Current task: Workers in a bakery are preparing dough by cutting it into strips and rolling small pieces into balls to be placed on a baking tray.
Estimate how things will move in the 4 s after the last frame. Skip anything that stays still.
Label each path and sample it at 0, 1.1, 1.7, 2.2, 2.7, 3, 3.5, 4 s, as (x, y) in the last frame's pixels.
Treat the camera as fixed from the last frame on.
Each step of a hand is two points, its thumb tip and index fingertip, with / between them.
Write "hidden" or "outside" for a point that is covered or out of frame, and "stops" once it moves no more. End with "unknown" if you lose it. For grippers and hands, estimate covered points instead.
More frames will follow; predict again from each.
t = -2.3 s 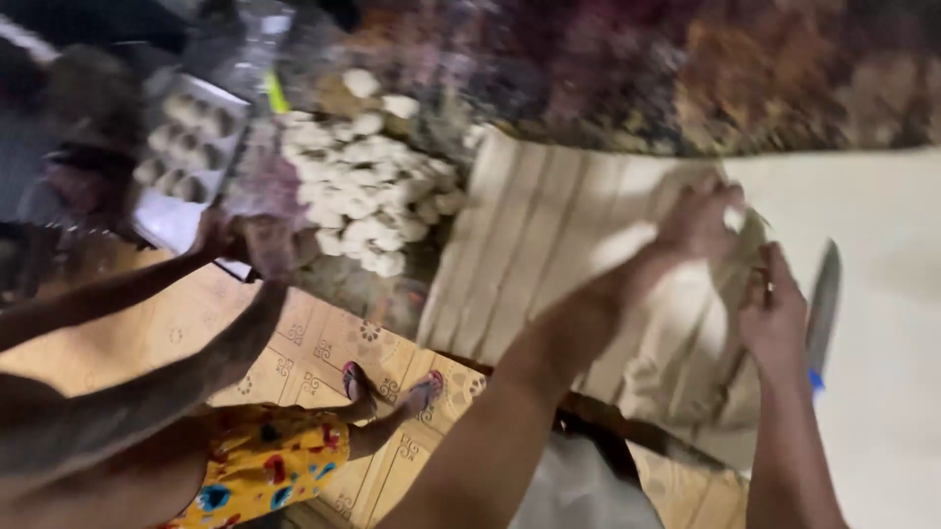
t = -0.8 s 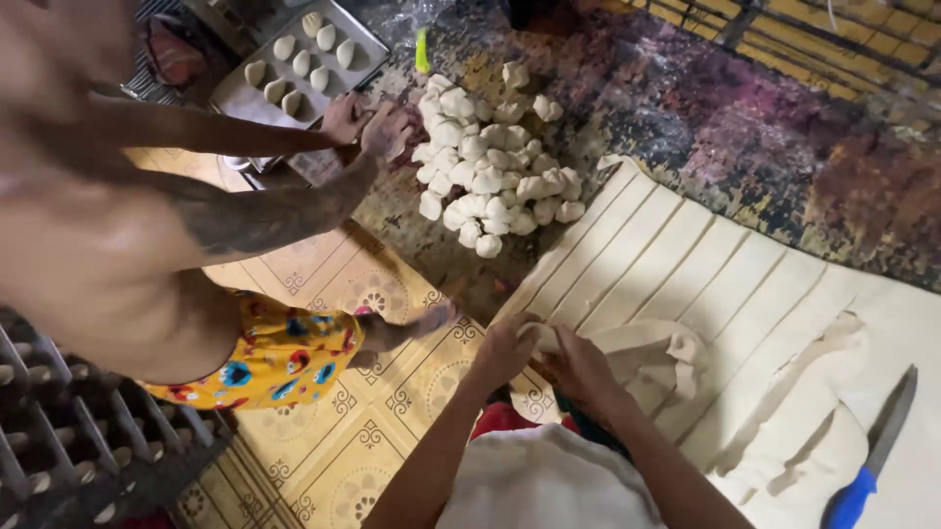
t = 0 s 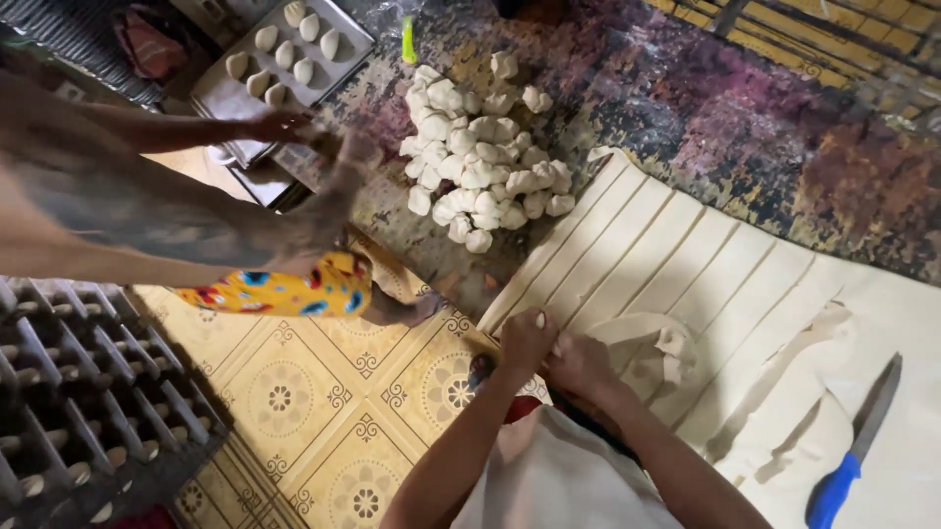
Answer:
long dough strip: (635, 350) (636, 348) (644, 352) (646, 358) (646, 365) (643, 375) (642, 369) hidden
left hand: (548, 315)/(540, 327) (549, 295)/(542, 307) (558, 341)/(557, 323) (574, 315)/(568, 314) (557, 284)/(524, 231) (568, 346)/(567, 326) (592, 323)/(590, 321) (546, 263)/(518, 209)
right hand: (546, 357)/(556, 355) (551, 347)/(561, 344) (562, 363)/(566, 340) (562, 349)/(573, 335) (554, 307)/(569, 306) (585, 365)/(576, 343) (571, 318)/(571, 339) (556, 306)/(568, 282)

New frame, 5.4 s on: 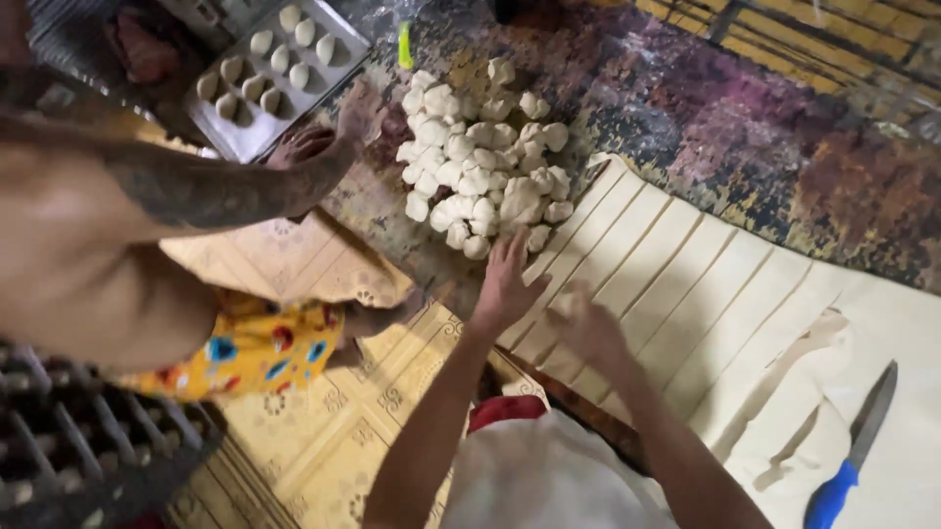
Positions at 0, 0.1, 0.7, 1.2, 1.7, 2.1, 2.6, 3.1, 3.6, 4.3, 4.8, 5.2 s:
long dough strip: hidden (568, 341) (569, 333) (563, 329) (561, 342) (565, 345) (564, 341) (504, 381) (558, 368) hidden hidden hidden
long dough strip: (779, 394) (779, 394) (779, 394) (779, 394) (779, 394) (779, 394) (779, 394) (779, 394) (779, 394) (779, 394) (787, 375) (772, 383)
left hand: (555, 282)/(527, 229) (563, 313)/(544, 266) (570, 314)/(569, 315) (561, 301)/(555, 304) (533, 308)/(533, 281) (581, 351)/(578, 333) (572, 318)/(563, 340) (540, 279)/(517, 254) (569, 379)/(571, 364) (745, 459)/(731, 449) (854, 388)/(841, 368) (827, 380)/(841, 366)
right hand: (547, 332)/(561, 307) (553, 337)/(568, 292) (559, 355)/(575, 308) (563, 346)/(569, 343) (576, 340)/(576, 315) (560, 365)/(567, 335) (559, 353)/(565, 338) (501, 377)/(502, 360) (565, 350)/(575, 339) (855, 503)/(866, 488) (783, 456)/(814, 456) (738, 442)/(798, 442)

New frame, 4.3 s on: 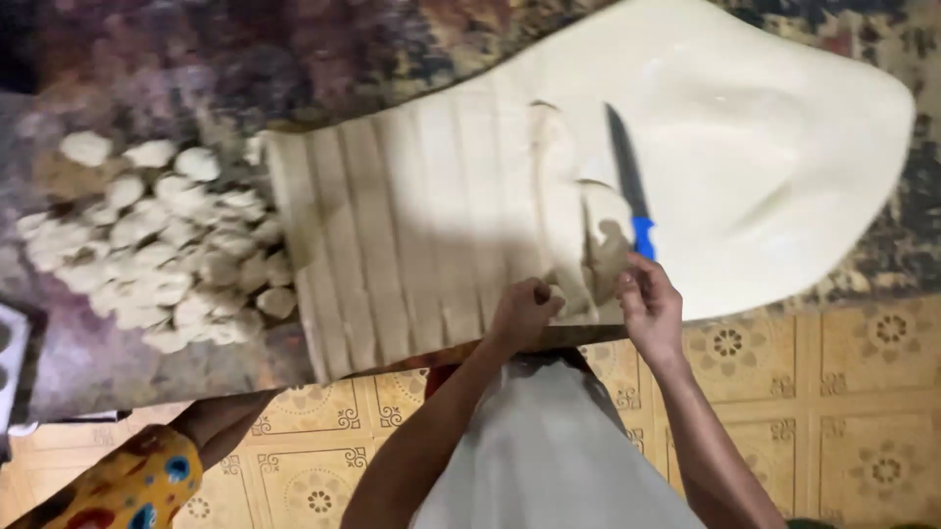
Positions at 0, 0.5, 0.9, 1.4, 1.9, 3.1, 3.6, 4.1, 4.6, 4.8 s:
long dough strip: (559, 213) (548, 191) (540, 213) (465, 307) (429, 327) (456, 313) (479, 298) (472, 304) (465, 308) (475, 292)
left hand: (557, 302)/(548, 299) (562, 186)/(545, 176) (532, 208)/(527, 190) (395, 373)/(375, 349) (327, 413)/(325, 386) (312, 372)/(319, 376) (361, 371)/(359, 357) (344, 350)/(351, 353) (349, 365)/(332, 345) (381, 347)/(365, 333)
right hand: (629, 277)/(628, 257) (560, 292)/(582, 266) (526, 312)/(560, 271) (473, 374)/(486, 354) (340, 448)/(354, 405) (358, 423)/(369, 399) (392, 382)/(374, 345) (369, 395)/(386, 378) (335, 369)/(338, 367) (401, 375)/(379, 343)

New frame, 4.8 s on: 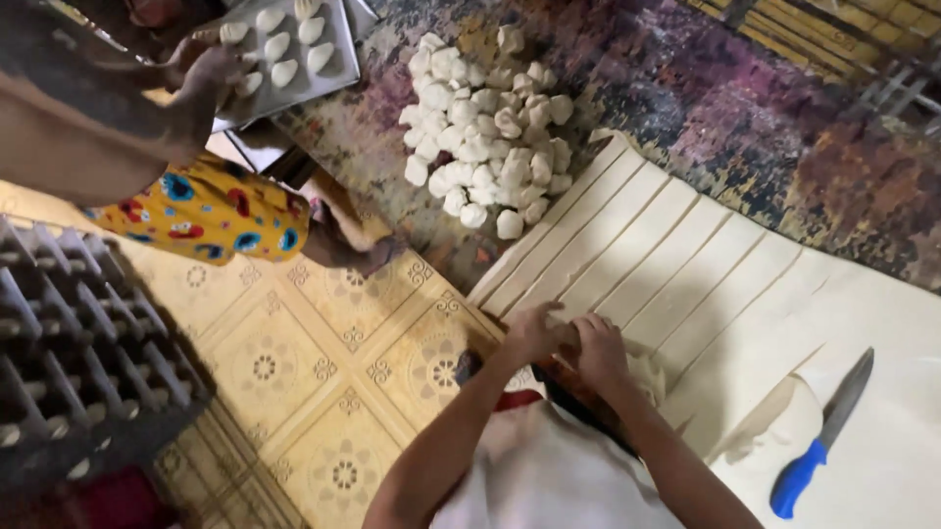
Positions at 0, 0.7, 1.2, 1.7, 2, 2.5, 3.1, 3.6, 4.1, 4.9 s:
long dough strip: (635, 367) (625, 359) (611, 355) (614, 351) (575, 329) (565, 313) (571, 313) (516, 346) (571, 341) (560, 335)
left hand: (565, 330)/(559, 310) (560, 291)/(552, 294) (566, 328)/(558, 298) (569, 309)/(565, 309) (566, 294)/(556, 298) (572, 322)/(570, 299) (581, 304)/(571, 306) (541, 246)/(515, 219) (575, 336)/(574, 308) (559, 294)/(548, 304)
right hand: (561, 361)/(570, 326) (554, 337)/(568, 339) (547, 339)/(554, 303) (557, 344)/(563, 315) (567, 343)/(572, 340) (562, 341)/(566, 303) (571, 339)/(580, 327) (515, 358)/(528, 344) (564, 347)/(575, 321) (545, 344)/(556, 325)

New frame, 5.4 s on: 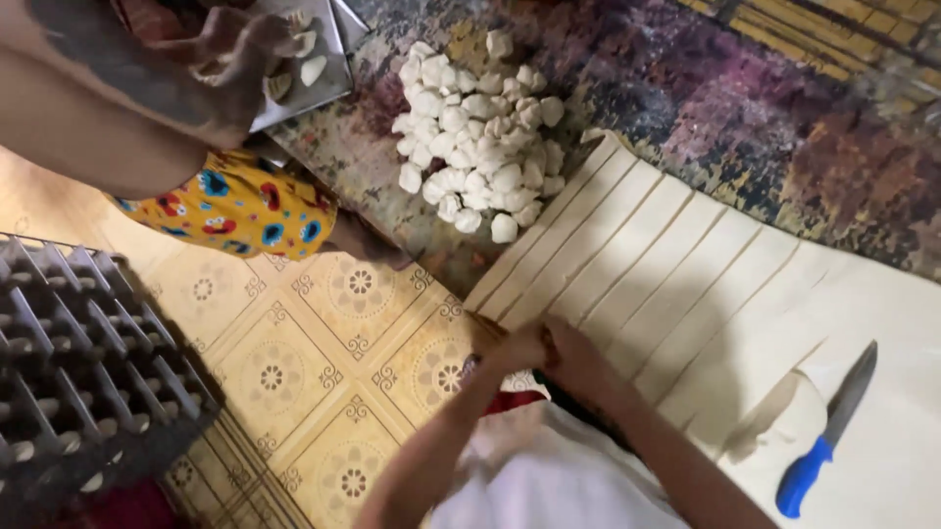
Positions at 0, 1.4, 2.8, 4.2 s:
long dough strip: (550, 345) (409, 322) hidden hidden
short dough strip: (779, 419) (779, 419) (725, 376) (524, 313)
left hand: (552, 355)/(560, 326) (467, 209)/(450, 204) (601, 378)/(610, 371) (507, 301)/(510, 294)
right hand: (559, 337)/(560, 330) (395, 328)/(420, 326) (718, 393)/(746, 391) (536, 335)/(539, 318)

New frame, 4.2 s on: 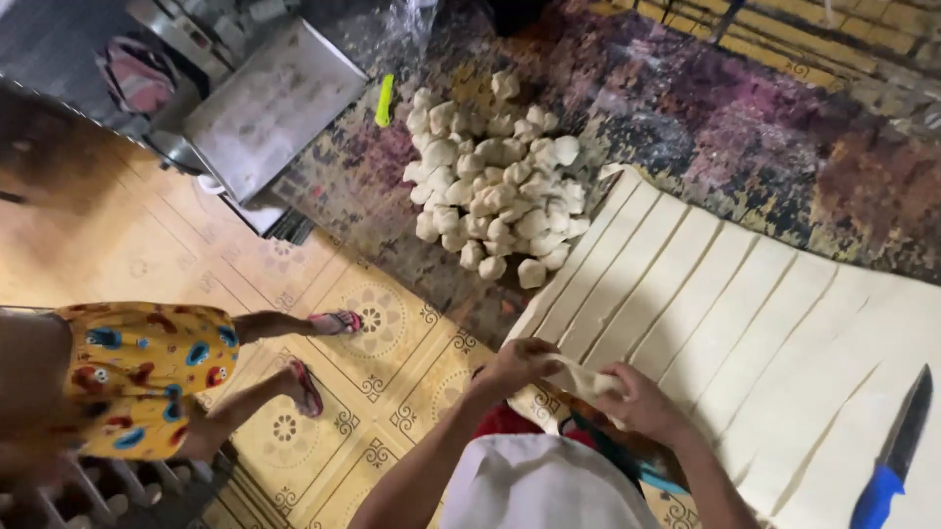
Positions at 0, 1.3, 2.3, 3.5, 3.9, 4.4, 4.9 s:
short dough strip: (581, 379) (545, 367) (575, 351) (572, 358) (571, 364) (501, 434) (582, 387)
left hand: (562, 368)/(561, 357) (552, 333)/(547, 344) (580, 327)/(576, 331) (583, 349)/(578, 337) (579, 338)/(574, 340) (546, 271)/(521, 245) (571, 373)/(569, 362)
right hand: (595, 400)/(594, 379) (560, 380)/(566, 380) (572, 377)/(578, 348) (593, 378)/(585, 345) (578, 377)/(576, 365) (509, 412)/(525, 396) (570, 399)/(569, 361)

